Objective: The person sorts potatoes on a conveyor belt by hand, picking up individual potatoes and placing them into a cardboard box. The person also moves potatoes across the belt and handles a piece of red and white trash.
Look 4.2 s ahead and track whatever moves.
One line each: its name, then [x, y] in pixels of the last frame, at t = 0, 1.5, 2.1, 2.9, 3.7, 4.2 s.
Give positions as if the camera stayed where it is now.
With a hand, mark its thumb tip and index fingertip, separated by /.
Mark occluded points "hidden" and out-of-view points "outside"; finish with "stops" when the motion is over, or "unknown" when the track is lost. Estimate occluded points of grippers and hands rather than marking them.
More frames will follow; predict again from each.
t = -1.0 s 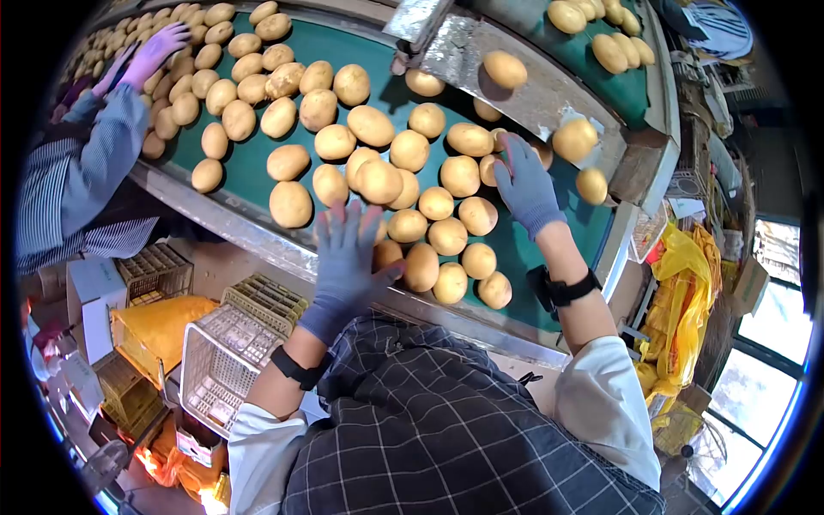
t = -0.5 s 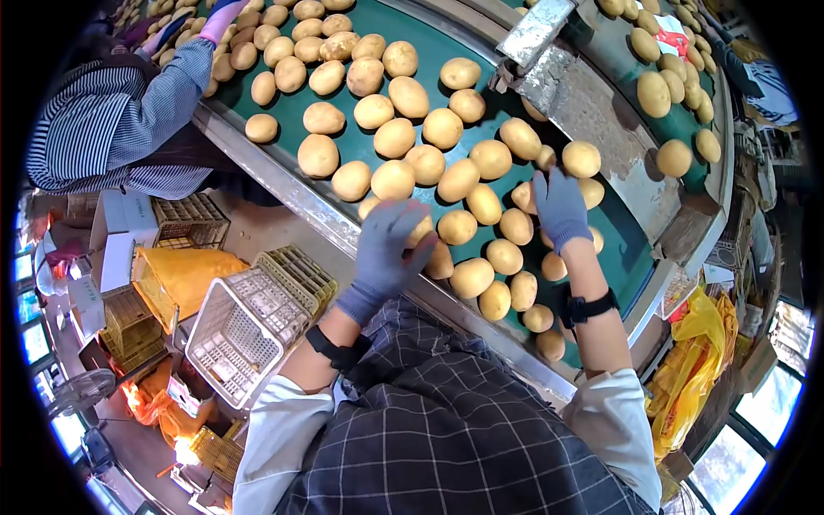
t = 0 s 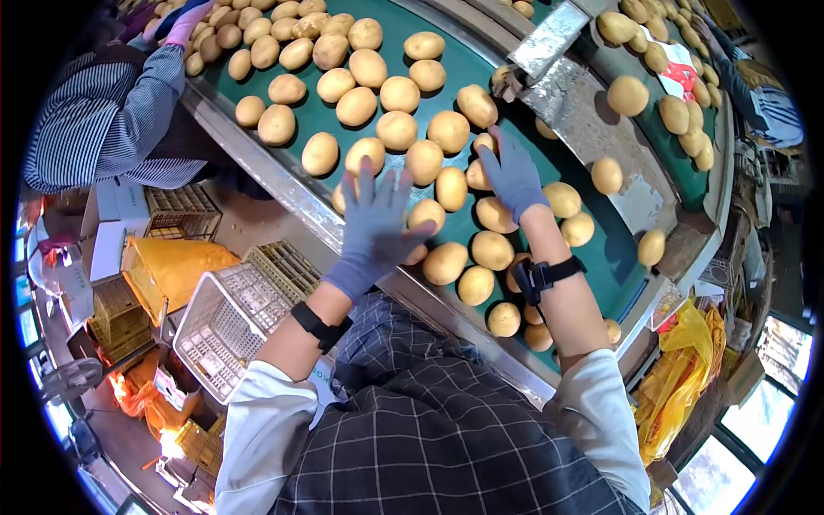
small round potato: hidden [384, 269] [337, 273] [211, 411] [231, 489] [429, 393]
red and white wrapper: [677, 71] [590, 216] [605, 227] [568, 228] [559, 315] [633, 352]
left hand: [427, 224]/[409, 175] [375, 258]/[398, 244] [317, 262]/[350, 246] [198, 422]/[196, 401] [224, 503]/[208, 482] [416, 382]/[434, 372]
right hand: [481, 147]/[491, 128] [530, 239]/[566, 205] [636, 289]/[650, 259] [598, 308]/[625, 279] [578, 358]/[602, 341] [620, 380]/[630, 362]

